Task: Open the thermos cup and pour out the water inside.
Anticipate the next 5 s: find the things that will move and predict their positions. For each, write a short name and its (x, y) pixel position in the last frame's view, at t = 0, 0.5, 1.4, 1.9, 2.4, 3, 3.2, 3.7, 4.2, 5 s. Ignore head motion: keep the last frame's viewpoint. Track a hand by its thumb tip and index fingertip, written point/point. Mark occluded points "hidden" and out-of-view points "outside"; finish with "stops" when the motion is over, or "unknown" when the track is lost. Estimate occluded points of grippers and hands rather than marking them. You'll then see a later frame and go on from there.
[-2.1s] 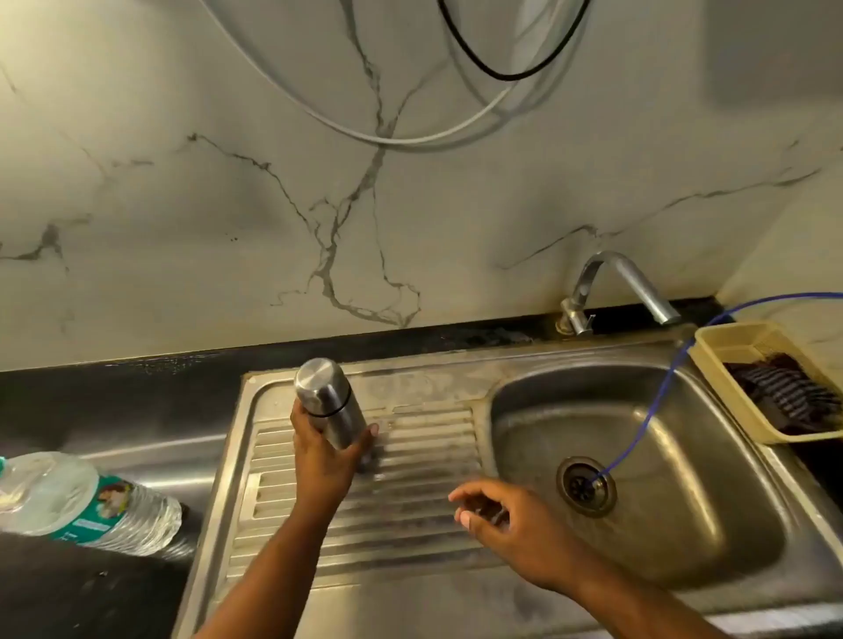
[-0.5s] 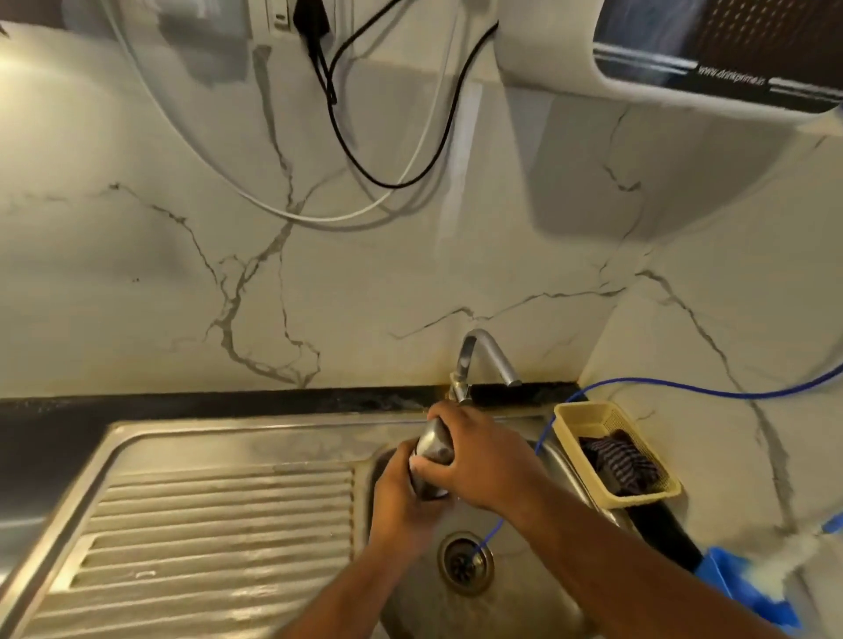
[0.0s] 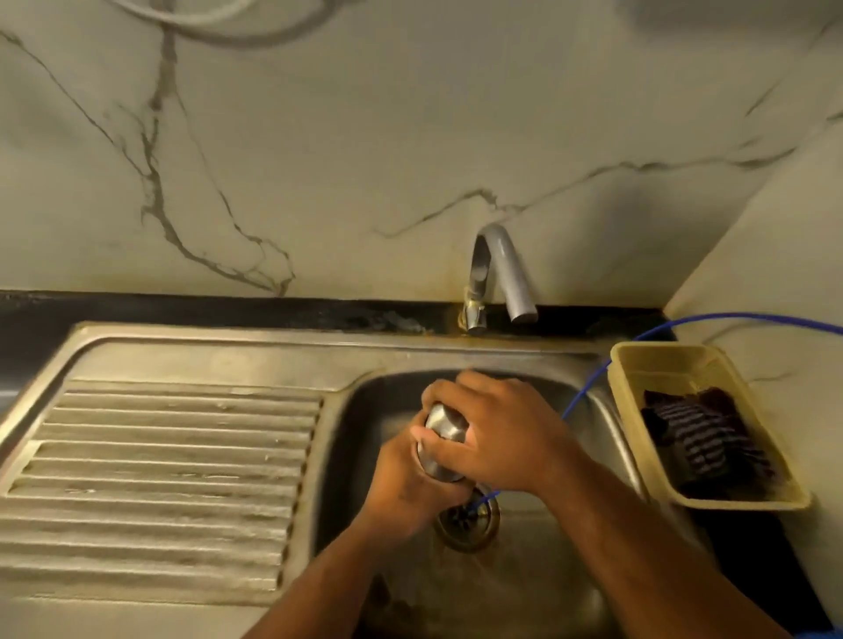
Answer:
steel thermos body: (435, 469) (445, 480) (438, 515) (435, 536) (421, 507) (424, 508) (429, 505) (426, 499) (413, 496) (412, 500)
steel thermos cup lid: (445, 428) (450, 491) (478, 564) (473, 636) (464, 615) (477, 633) (477, 614) (468, 610) (515, 616) (544, 580)
left hand: (468, 488)/(455, 435) (466, 499)/(453, 453) (487, 509)/(465, 461) (479, 540)/(473, 480) (462, 508)/(450, 451) (463, 511)/(456, 459) (461, 515)/(457, 460) (458, 513)/(452, 455) (450, 496)/(427, 446) (452, 499)/(429, 451)
right hand: (414, 432)/(419, 398) (471, 471)/(455, 446) (445, 456)/(477, 429) (442, 516)/(451, 477) (461, 520)/(445, 465) (444, 536)/(455, 437) (450, 489)/(485, 494) (443, 525)/(453, 451) (484, 524)/(497, 451) (538, 542)/(530, 498)

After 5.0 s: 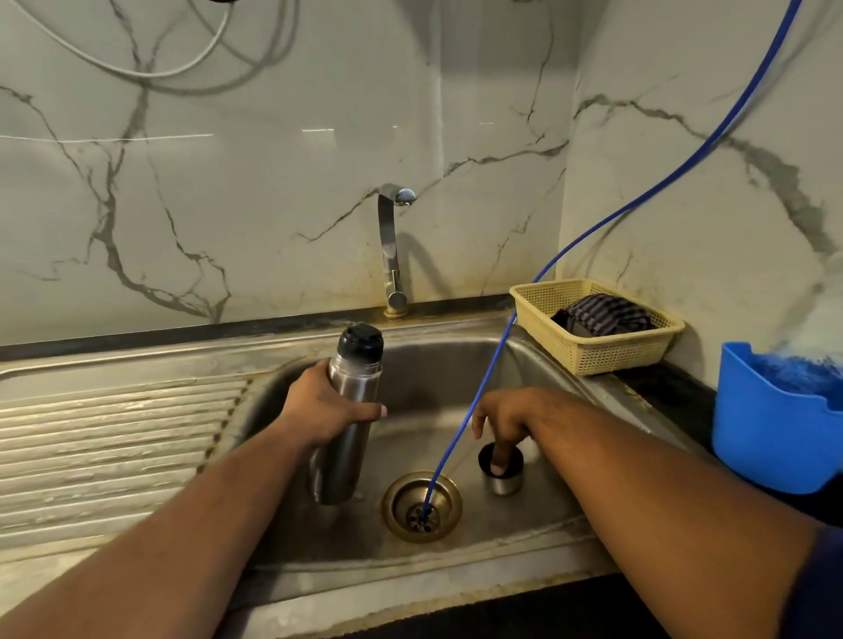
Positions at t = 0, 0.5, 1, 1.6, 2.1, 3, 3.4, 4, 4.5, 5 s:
steel thermos body: (345, 431) (381, 377) (394, 452) (410, 402) (419, 406) (410, 420) (413, 415) (426, 400) (426, 399) (448, 376)
black thermos stopper: (360, 344) (279, 260) (285, 327) (313, 277) (316, 285) (331, 279) (331, 265) (348, 471) (338, 528) (338, 528)
left hand: (387, 414)/(359, 377) (395, 334)/(370, 330) (383, 346)/(379, 301) (370, 301)/(363, 289) (381, 310)/(338, 301) (380, 316)/(346, 304) (367, 317)/(351, 288) (343, 486)/(350, 460) (341, 503)/(348, 470) (323, 402)/(323, 384)
right hand: (499, 468)/(483, 437) (346, 425)/(364, 339) (366, 470)/(351, 423) (362, 421)/(379, 354) (375, 416)/(386, 352) (368, 431)/(377, 368) (373, 428)/(383, 367) (392, 415)/(407, 362) (392, 416)/(407, 364) (424, 411)/(419, 340)

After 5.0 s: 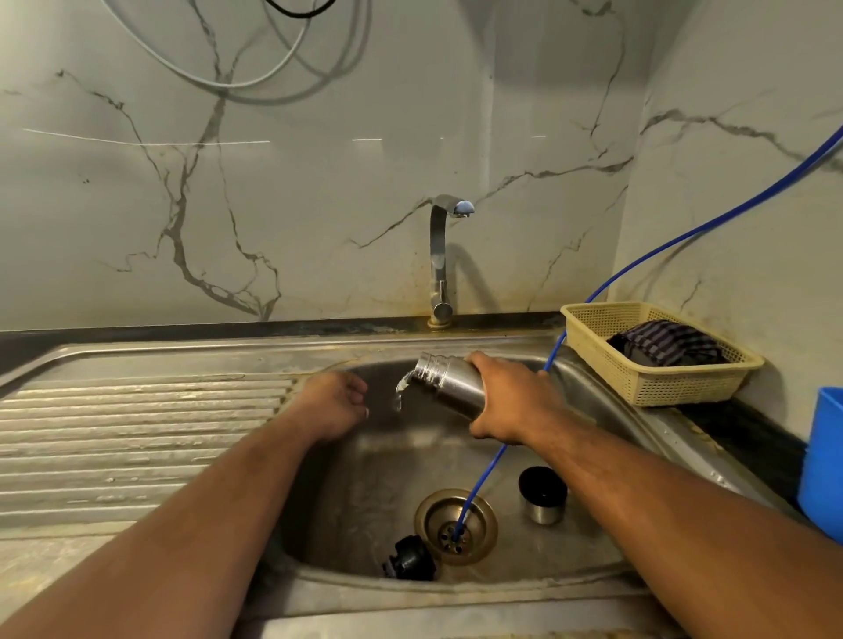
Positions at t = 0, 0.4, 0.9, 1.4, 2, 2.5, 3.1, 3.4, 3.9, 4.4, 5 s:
steel thermos body: (494, 395) (505, 398) (504, 393) (510, 386) (504, 376) (499, 376) (501, 369) (500, 369) (500, 363) (489, 375) (489, 366)
left hand: (365, 410)/(366, 391) (367, 402)/(369, 386) (364, 398)/(364, 384) (348, 376)/(344, 361) (337, 374)/(334, 359) (334, 374)/(331, 361) (336, 376)/(333, 363) stops
right hand: (467, 430)/(466, 355) (477, 433)/(464, 361) (476, 426)/(460, 355) (484, 412)/(464, 345) (482, 403)/(453, 338) (480, 400)/(449, 337) (485, 392)/(445, 334) (484, 392)/(444, 333) (479, 389)/(442, 333) (429, 419)/(437, 335) (436, 421)/(427, 340)

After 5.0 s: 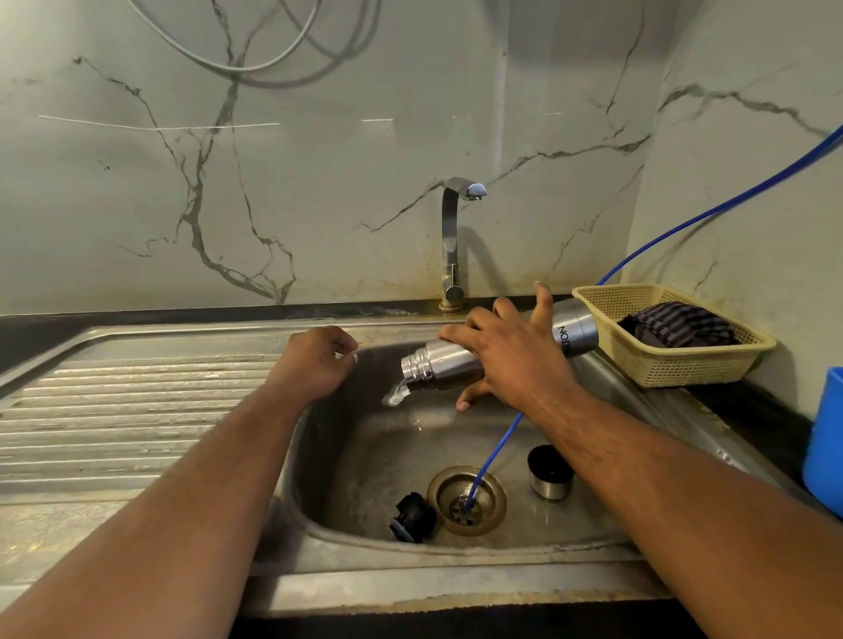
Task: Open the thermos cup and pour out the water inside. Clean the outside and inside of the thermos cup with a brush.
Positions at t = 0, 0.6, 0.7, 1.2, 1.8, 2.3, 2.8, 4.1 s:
steel thermos body: (501, 347) (493, 338) (490, 337) (484, 352) (481, 357) (472, 337) (469, 363) (538, 396)
left hand: (353, 353)/(353, 344) (354, 352)/(355, 344) (354, 353)/(355, 344) (357, 353)/(356, 344) (361, 353)/(362, 345) (365, 355)/(379, 347) (480, 406)/(454, 345) (587, 414)/(522, 378)
right hand: (448, 399)/(440, 322) (460, 389)/(430, 328) (462, 386)/(428, 331) (464, 393)/(425, 347) (464, 390)/(422, 358) (469, 378)/(426, 340) (468, 306)/(489, 316) outside/(795, 373)

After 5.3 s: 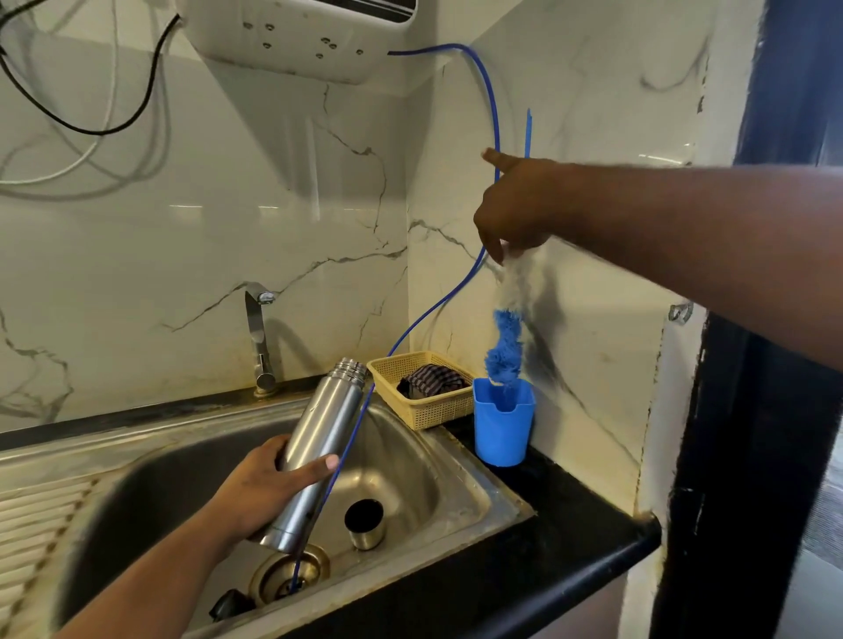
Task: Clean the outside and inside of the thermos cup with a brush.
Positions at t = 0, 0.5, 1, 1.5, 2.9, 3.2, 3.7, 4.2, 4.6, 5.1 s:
steel thermos body: (315, 455) (310, 452) (263, 442) (187, 438) (211, 448) (211, 454) (214, 453) (212, 456) (216, 455) (223, 460)
blue and white bottle brush: (514, 270) (508, 342) (502, 240) (289, 373) (291, 405) (288, 411) (301, 403) (287, 431) (313, 389) (309, 391)
left hand: (334, 461)/(312, 442) (333, 458)/(310, 442) (269, 416)/(271, 447) (167, 409)/(214, 427) (189, 421)/(231, 436) (203, 418)/(234, 441) (199, 421)/(235, 443) (197, 420)/(232, 448) (208, 414)/(252, 432) (218, 422)/(258, 447)
right hand: (516, 252)/(500, 251) (510, 363)/(494, 348) (489, 256)/(491, 245) (304, 372)/(311, 376) (313, 422)/(291, 400) (311, 427)/(291, 410) (317, 423)/(301, 411) (306, 446)/(290, 437) (322, 406)/(318, 403) (321, 408)/(312, 399)

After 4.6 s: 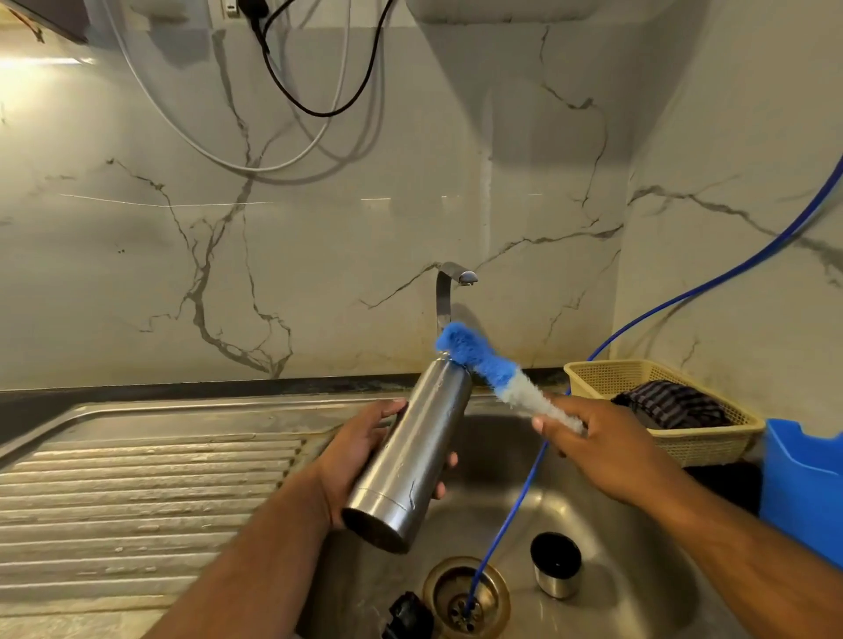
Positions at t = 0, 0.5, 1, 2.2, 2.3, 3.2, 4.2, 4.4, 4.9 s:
steel thermos body: (412, 451) (419, 457) (417, 455) (391, 440) (395, 432) (423, 447) (428, 453) (425, 455) (416, 425)
blue and white bottle brush: (529, 397) (526, 399) (515, 430) (504, 440) (505, 471) (527, 417) (536, 394) (525, 426) (519, 493)
left hand: (408, 403)/(446, 431) (418, 415)/(452, 449) (410, 404)/(445, 438) (377, 403)/(415, 427) (384, 399)/(419, 430) (421, 403)/(447, 439) (430, 407)/(453, 442) (426, 408)/(452, 442) (398, 398)/(425, 412)
right hand: (532, 418)/(525, 412) (532, 420)/(522, 407) (523, 443)/(520, 444) (513, 460)/(489, 425) (513, 483)/(486, 448) (532, 445)/(513, 418) (537, 419)/(526, 398) (530, 444)/(516, 427) (519, 508)/(495, 498)

